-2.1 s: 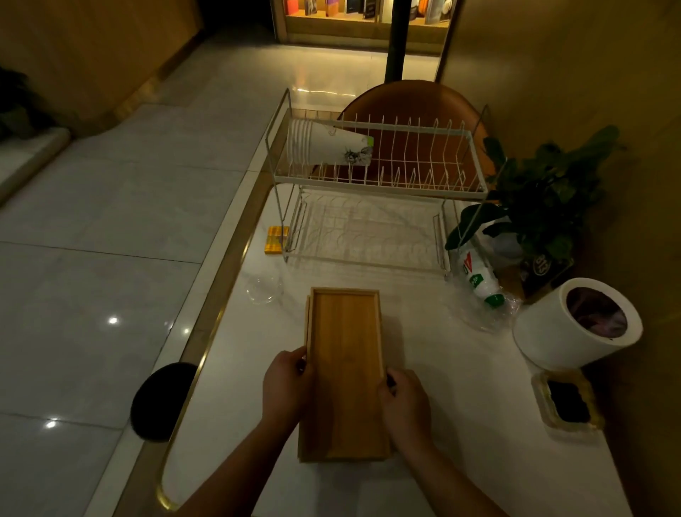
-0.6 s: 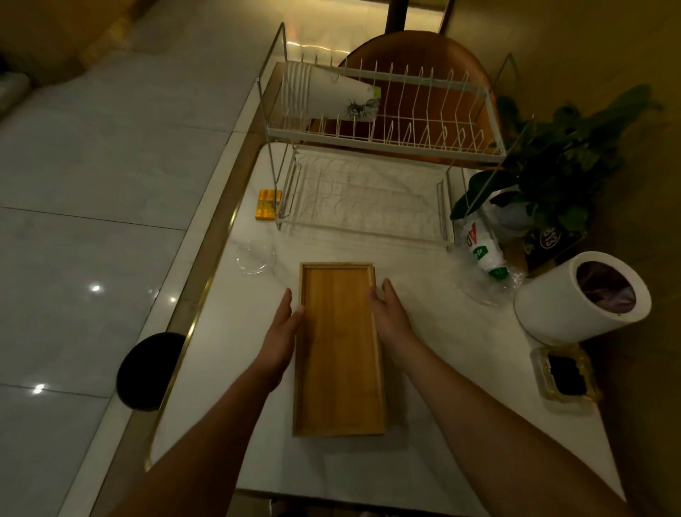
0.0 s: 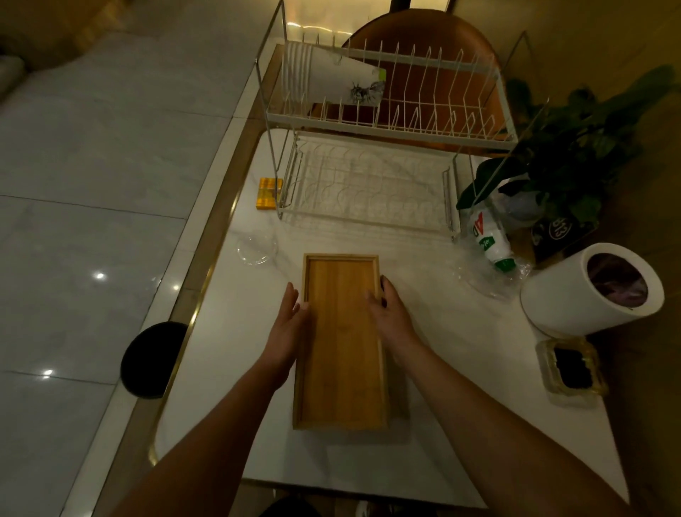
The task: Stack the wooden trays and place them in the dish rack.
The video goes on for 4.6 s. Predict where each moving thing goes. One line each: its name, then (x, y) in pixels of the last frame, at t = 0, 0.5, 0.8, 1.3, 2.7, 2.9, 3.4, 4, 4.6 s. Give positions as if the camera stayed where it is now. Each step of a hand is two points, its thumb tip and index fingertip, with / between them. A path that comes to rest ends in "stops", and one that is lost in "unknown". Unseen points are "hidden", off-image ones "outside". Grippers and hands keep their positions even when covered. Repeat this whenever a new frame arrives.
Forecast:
stack of wooden trays: (340, 338) (342, 335) (343, 336) (343, 338) (344, 336) (346, 332) (342, 329) (350, 241) (347, 181)
left hand: (306, 299)/(290, 282) (311, 343)/(304, 322) (312, 344)/(301, 322) (306, 333)/(294, 316) (319, 344)/(313, 340) (319, 340)/(311, 338) (316, 332)/(308, 331) (270, 244)/(267, 233) (281, 191)/(282, 183)
right hand: (366, 289)/(380, 275) (375, 335)/(374, 323) (378, 340)/(382, 329) (374, 337)/(386, 322) (361, 334)/(360, 338) (363, 334)/(361, 339) (354, 343)/(359, 323) (361, 255)/(366, 242) (351, 186)/(358, 182)

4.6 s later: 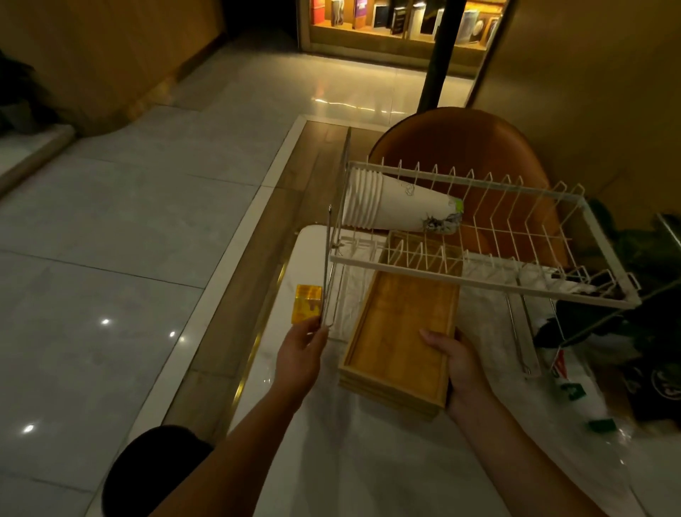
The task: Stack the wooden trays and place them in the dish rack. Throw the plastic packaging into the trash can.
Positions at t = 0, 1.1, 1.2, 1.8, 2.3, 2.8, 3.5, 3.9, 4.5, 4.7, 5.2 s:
stack of wooden trays: (409, 319) (389, 301) (389, 300) (389, 302) (387, 299) (380, 292) (375, 293) stops
small round clear plastic lid: (288, 377) (288, 377) (288, 377) (288, 377) (288, 377) (288, 377) (288, 377) (288, 377) (288, 377) (288, 377) (314, 409)
left hand: (326, 324)/(330, 316) (339, 326)/(323, 335) (351, 327)/(345, 340) (360, 336)/(351, 342) (359, 336)/(352, 342) (361, 330)/(351, 336) (357, 325)/(346, 332) (354, 326)/(345, 333) (326, 348)/(309, 347) (305, 396)/(286, 366) (323, 440)/(306, 390)
right hand: (417, 332)/(419, 316) (395, 300)/(400, 288) (394, 300)/(399, 289) (398, 295)/(403, 291) (397, 297)/(405, 289) (391, 288)/(396, 281) (394, 289)/(396, 282) (393, 286)/(396, 281) (417, 297)/(404, 299) (446, 381)/(443, 374) (593, 511)/(608, 483)

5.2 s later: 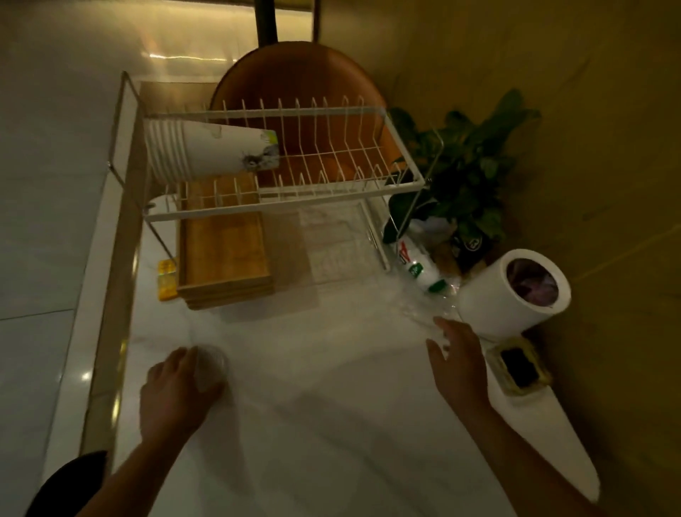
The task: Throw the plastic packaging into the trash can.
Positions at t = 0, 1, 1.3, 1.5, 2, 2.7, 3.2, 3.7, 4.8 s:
small round clear plastic lid: (208, 368) (284, 375) (307, 364) (311, 356) (295, 355) (240, 360) (180, 419) outside outside
crumpled clear plastic wrap: (431, 302) (419, 310) (382, 333) (348, 342) (331, 348) (286, 355) (264, 367) (221, 434) outside
left hand: (223, 390)/(194, 356) (297, 389)/(266, 348) (324, 378)/(301, 331) (333, 371)/(311, 325) (315, 369)/(288, 325) (249, 379)/(235, 327) (192, 454)/(173, 383) outside/(85, 496) outside
right hand: (429, 343)/(435, 321) (429, 320)/(427, 308) (394, 332)/(399, 320) (366, 330)/(353, 325) (333, 337)/(328, 337) (275, 363)/(264, 364) (248, 385)/(261, 350) (207, 465)/(212, 424) outside

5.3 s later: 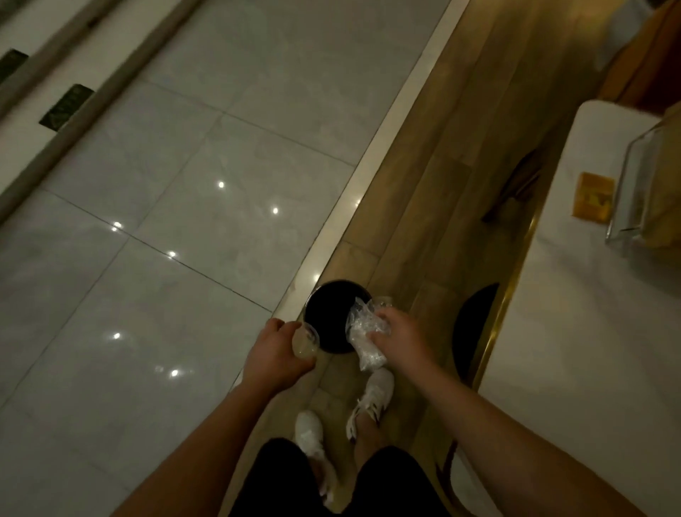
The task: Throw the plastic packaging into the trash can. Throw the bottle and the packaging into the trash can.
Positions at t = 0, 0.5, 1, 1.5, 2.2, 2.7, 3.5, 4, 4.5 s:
small round clear plastic lid: (304, 341) (328, 317) (330, 318) hidden hidden hidden hidden hidden hidden
crumpled clear plastic wrap: (367, 330) (367, 333) (353, 329) (344, 320) (348, 321) (348, 321) (348, 321) hidden hidden
left hand: (317, 359)/(300, 323) (334, 331)/(327, 305) (330, 329)/(328, 310) (330, 325)/(328, 306) (319, 330)/(319, 319) (312, 403)/(319, 382) outside outside outside
right hand: (367, 334)/(374, 312) (362, 325)/(369, 317) (350, 318)/(357, 312) (339, 320)/(347, 305) (355, 330)/(364, 322) (373, 420)/(392, 400) outside outside outside

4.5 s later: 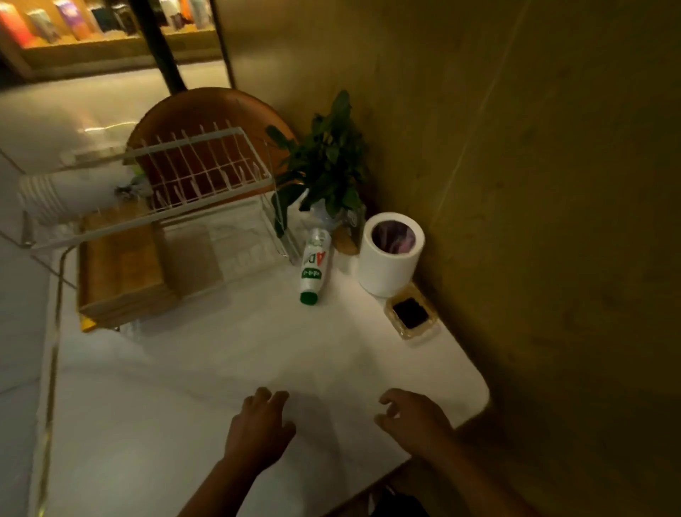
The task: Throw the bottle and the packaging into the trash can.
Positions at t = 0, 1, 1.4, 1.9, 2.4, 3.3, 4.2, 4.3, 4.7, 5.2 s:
white bottle with green cap: (314, 265) (319, 264) (290, 337) (131, 451) outside outside outside outside outside outside
small yellow packet: (87, 322) (87, 322) (87, 322) (87, 322) (87, 322) (85, 369) (62, 461) (52, 483) outside outside
left hand: (295, 419)/(285, 390) (257, 398)/(222, 371) (247, 397)/(221, 380) (139, 429)/(127, 428) outside outside outside outside outside outside
right hand: (372, 416)/(378, 402) (304, 281)/(330, 265) (281, 355)/(295, 332) (165, 445)/(164, 419) (61, 404)/(58, 367) (80, 404)/(79, 377) (72, 482)/(75, 444) (63, 506)/(65, 465) outside outside

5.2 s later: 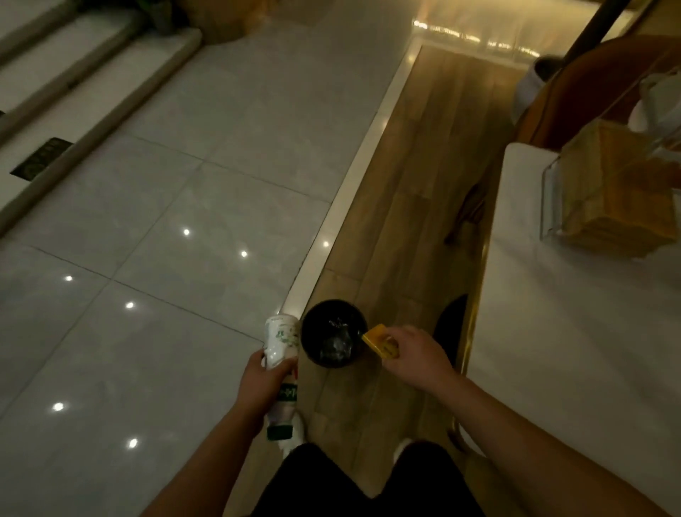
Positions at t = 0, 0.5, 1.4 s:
white bottle with green cap: (282, 373) (299, 344) (322, 338)
small yellow packet: (380, 342) (358, 329) (346, 330)
left hand: (294, 360)/(282, 354) (313, 336)/(295, 328) (331, 337)/(317, 329)
right hand: (382, 359)/(382, 328) (357, 342)/(359, 333) (344, 337)/(349, 339)

